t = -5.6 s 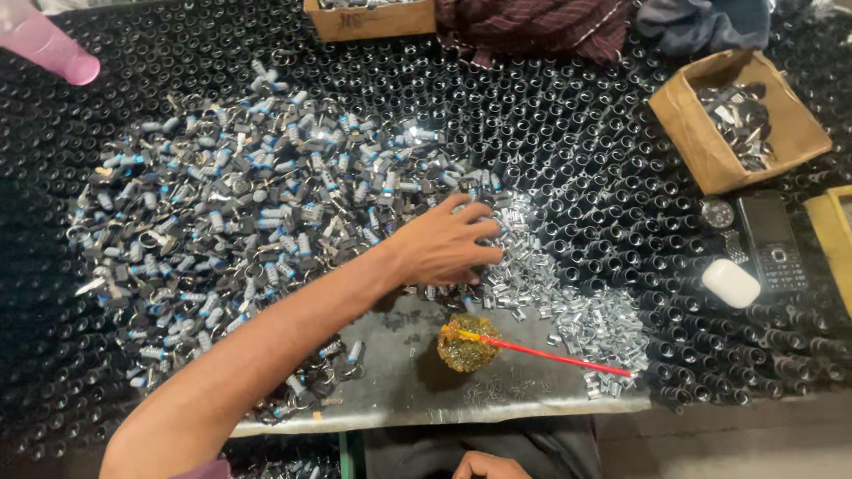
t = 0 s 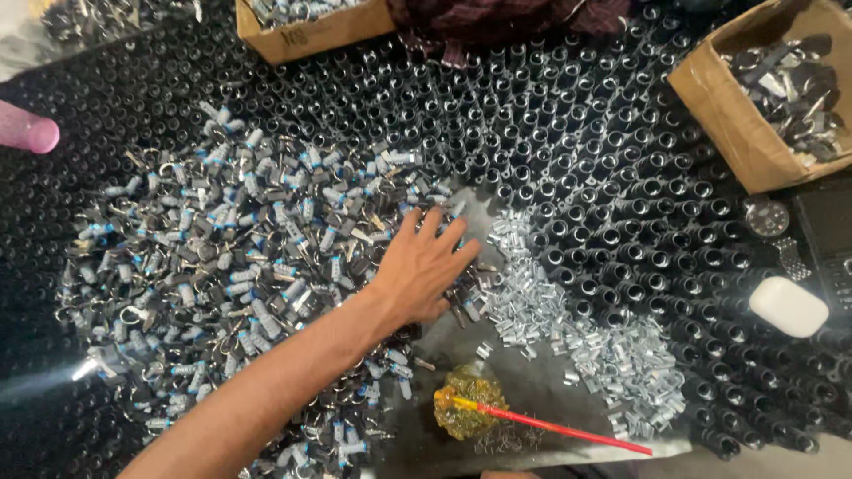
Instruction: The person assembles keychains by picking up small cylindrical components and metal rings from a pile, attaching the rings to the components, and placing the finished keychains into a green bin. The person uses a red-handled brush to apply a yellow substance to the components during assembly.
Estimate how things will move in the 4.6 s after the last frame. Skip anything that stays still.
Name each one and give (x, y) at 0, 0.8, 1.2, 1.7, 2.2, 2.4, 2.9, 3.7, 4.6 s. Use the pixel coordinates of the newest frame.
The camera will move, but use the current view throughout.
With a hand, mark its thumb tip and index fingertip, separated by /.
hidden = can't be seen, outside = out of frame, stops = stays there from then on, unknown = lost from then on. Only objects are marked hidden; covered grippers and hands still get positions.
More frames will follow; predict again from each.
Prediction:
heap of lock cylinders with keys: (260, 279) (260, 275) (256, 292) (225, 327) (221, 305) (219, 297) (222, 292) (189, 338) (227, 306)
left hand: (443, 306)/(468, 244) (430, 315)/(450, 278) (383, 320)/(403, 300) (332, 342)/(320, 301) (393, 170)/(402, 148) (397, 180)/(404, 150) (417, 197)/(404, 178) (252, 303)/(261, 288) (411, 271)/(403, 263)
right hand: outside outside outside outside (388, 214)/(398, 219) (392, 205)/(400, 208) (406, 210)/(411, 214) (257, 344)/(276, 349) (385, 279)/(381, 276)

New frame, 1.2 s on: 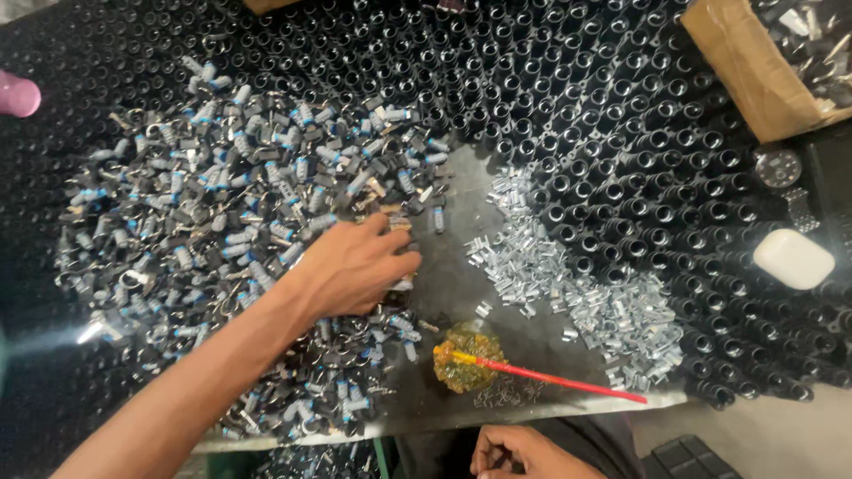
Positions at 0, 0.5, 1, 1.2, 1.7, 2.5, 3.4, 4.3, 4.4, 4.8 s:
heap of lock cylinders with keys: (253, 253) (222, 285) (218, 266) (216, 258) (218, 253) (187, 298) (226, 270) (170, 322) (179, 324) (195, 337)
left hand: (383, 281)/(402, 261) (330, 300)/(316, 259) (388, 124)/(397, 99) (393, 135)/(399, 103) (414, 153)/(400, 134) (249, 263)/(257, 248) (409, 231)/(401, 224) (199, 348)/(166, 328) (263, 393)/(199, 376) (341, 352)/(241, 378)
right hand: outside/(472, 471) (593, 461)/(605, 455) (383, 169)/(394, 175) (388, 160)/(396, 163) (403, 165)/(408, 170) (255, 302)/(275, 308) (383, 239)/(379, 236) (132, 308)/(154, 298) (144, 320)/(162, 306) (137, 374)/(163, 342)

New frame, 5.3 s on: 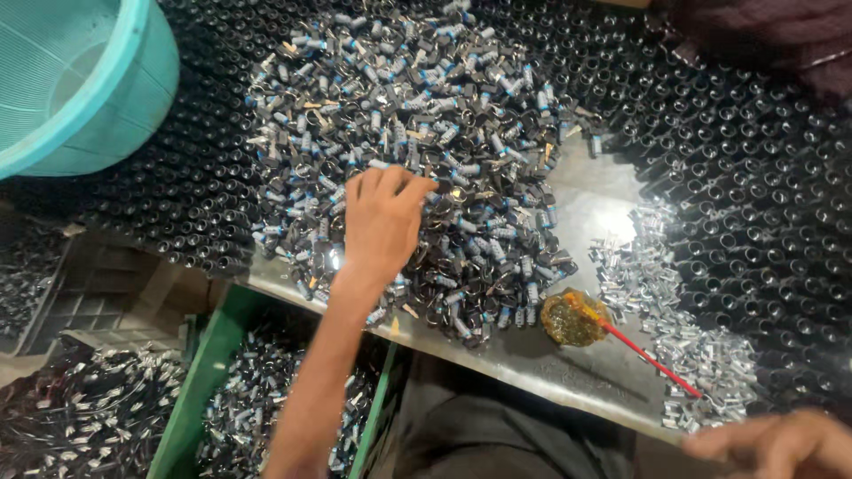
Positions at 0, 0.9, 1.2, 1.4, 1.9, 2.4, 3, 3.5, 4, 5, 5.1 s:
red-handled brush: (642, 353) (642, 353) (642, 353) (642, 353) (642, 353) (699, 390) (691, 365) (673, 338) stops
grey lock cylinder with keys: hidden (497, 386) (508, 400) (511, 401) (524, 410) (540, 352) (545, 337) hidden hidden hidden hidden
left hand: (420, 205)/(429, 190) (500, 398)/(504, 377) (502, 415)/(495, 393) (506, 412)/(500, 390) (524, 413)/(512, 393) (529, 366)/(529, 350) (535, 359)/(528, 341) (338, 401)/(327, 375) (517, 391)/(519, 385) (523, 368)/(519, 378) (524, 368)/(520, 380)
right hand: (761, 458)/(758, 455) (521, 425)/(532, 418) (518, 423)/(528, 417) (521, 422)/(530, 413) (608, 416)/(578, 380) (707, 388)/(704, 388) (674, 359)/(672, 353) (534, 404)/(535, 375) (537, 411)/(536, 396) (536, 392)/(538, 385) (536, 390)/(540, 383)

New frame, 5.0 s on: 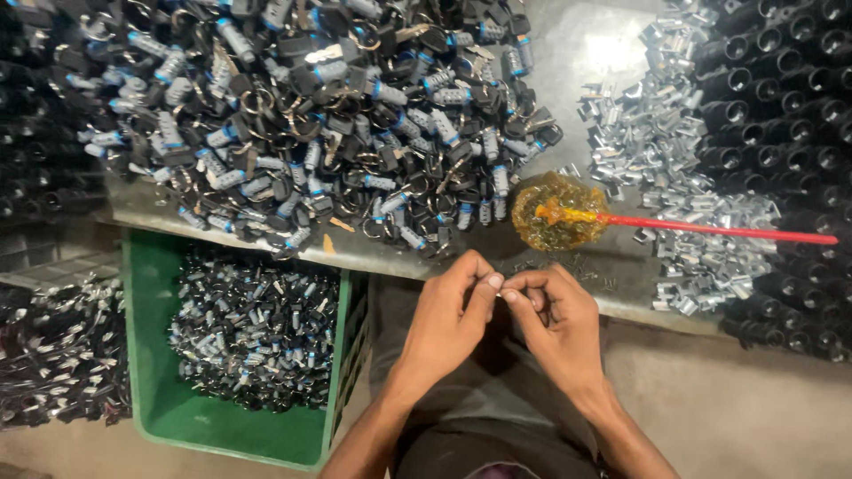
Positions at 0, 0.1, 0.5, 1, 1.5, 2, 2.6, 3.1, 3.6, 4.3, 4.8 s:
red-handled brush: (692, 228) (692, 228) (692, 228) (692, 228) (692, 228) (692, 228) (692, 228) (690, 225) (708, 266) (687, 241) (687, 241)
grey lock cylinder with keys: (465, 214) (465, 214) (465, 214) (465, 214) (468, 214) (398, 247) (492, 318) (497, 286) (509, 243) hidden hidden
left hand: (493, 277)/(489, 288) (495, 276)/(490, 290) (496, 276)/(492, 298) (494, 267)/(489, 287) (472, 227)/(453, 226) (393, 247)/(410, 238) (481, 327)/(495, 312) (485, 303)/(490, 283) (489, 251)/(504, 242) (304, 322)/(299, 305) (379, 210)/(388, 191)
right hand: (510, 295)/(512, 287) (510, 292)/(515, 284) (514, 289)/(515, 282) (516, 281)/(524, 275) (525, 317)/(529, 323) (520, 333)/(529, 325) (500, 333)/(513, 322) (679, 250)/(690, 223) (718, 251)/(706, 251) (493, 307)/(488, 275) (479, 285)/(484, 276)

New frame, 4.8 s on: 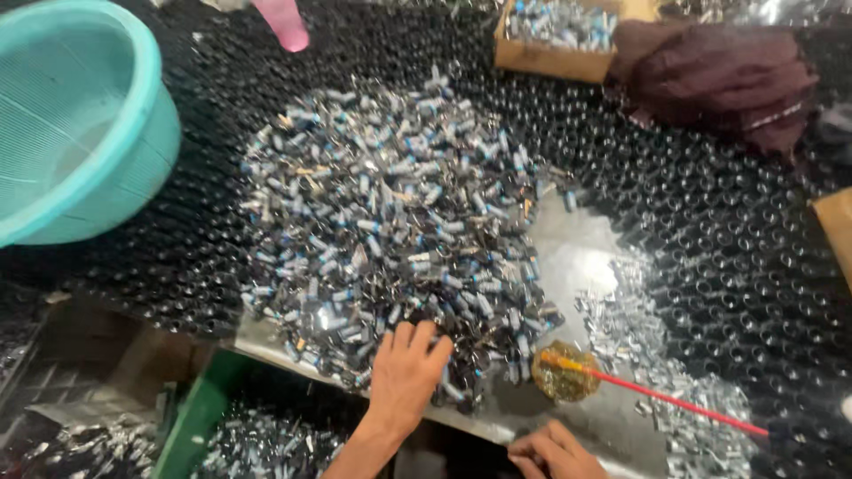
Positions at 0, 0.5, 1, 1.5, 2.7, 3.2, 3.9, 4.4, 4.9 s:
red-handled brush: (659, 395) (659, 395) (659, 395) (659, 395) (659, 395) (659, 395) (690, 420) (664, 404) (664, 404)
grey lock cylinder with keys: hidden hidden (393, 336) hidden outside (514, 469) (536, 399) outside hidden
grey lock cylinder with keys: hidden hidden hidden hidden (455, 391) (455, 391) (455, 391) (455, 391) (438, 368)
left hand: (432, 360)/(441, 345) (423, 361)/(429, 344) (400, 337)/(390, 319) (472, 401)/(496, 412) outside/(510, 476) (502, 476)/(515, 460) (518, 405)/(530, 402) (374, 478)/(384, 467) (441, 413)/(452, 390)
right hand: (506, 448)/(511, 438) (516, 436)/(529, 447) (521, 424)/(528, 431) (506, 435)/(517, 431) outside (592, 462)/(609, 422) (678, 406)/(674, 402) (554, 472)/(550, 441) (516, 460)/(518, 418)

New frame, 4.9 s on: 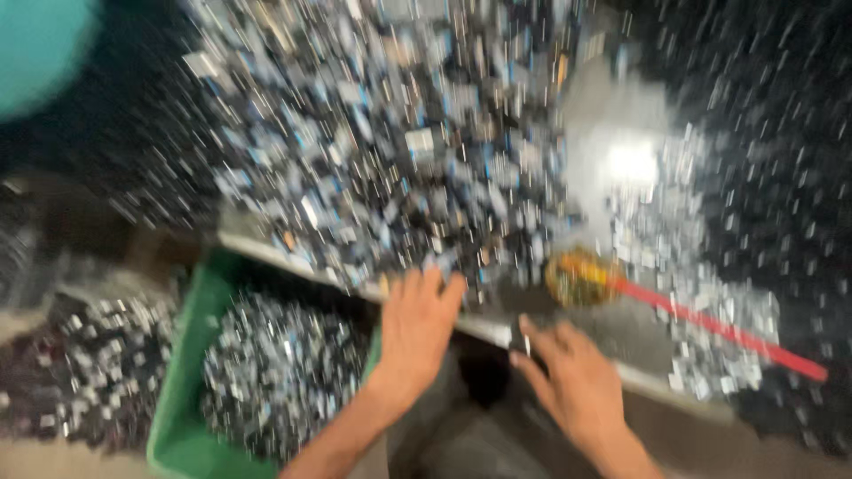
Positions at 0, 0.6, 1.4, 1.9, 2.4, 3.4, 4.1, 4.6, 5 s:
grey lock cylinder with keys: (439, 267) (509, 337) (519, 361) (525, 364) (519, 339) (384, 371) hidden hidden hidden
grey lock cylinder with keys: hidden hidden hidden hidden hidden hidden hidden (444, 262) (429, 293)
left hand: (441, 312)/(453, 291) (504, 328)/(519, 330) (508, 366)/(521, 358) (511, 366)/(529, 361) (507, 353)/(516, 340) (390, 357)/(412, 344) (457, 348)/(457, 335) (446, 269)/(440, 254) (421, 282)/(444, 292)
right hand: (517, 357)/(523, 318) (543, 348)/(550, 341) (528, 382)/(536, 370) (537, 383)/(544, 373) (649, 333)/(672, 304) (596, 360)/(590, 340) (536, 366)/(526, 340) (566, 374)/(568, 366) (544, 386)/(550, 376)

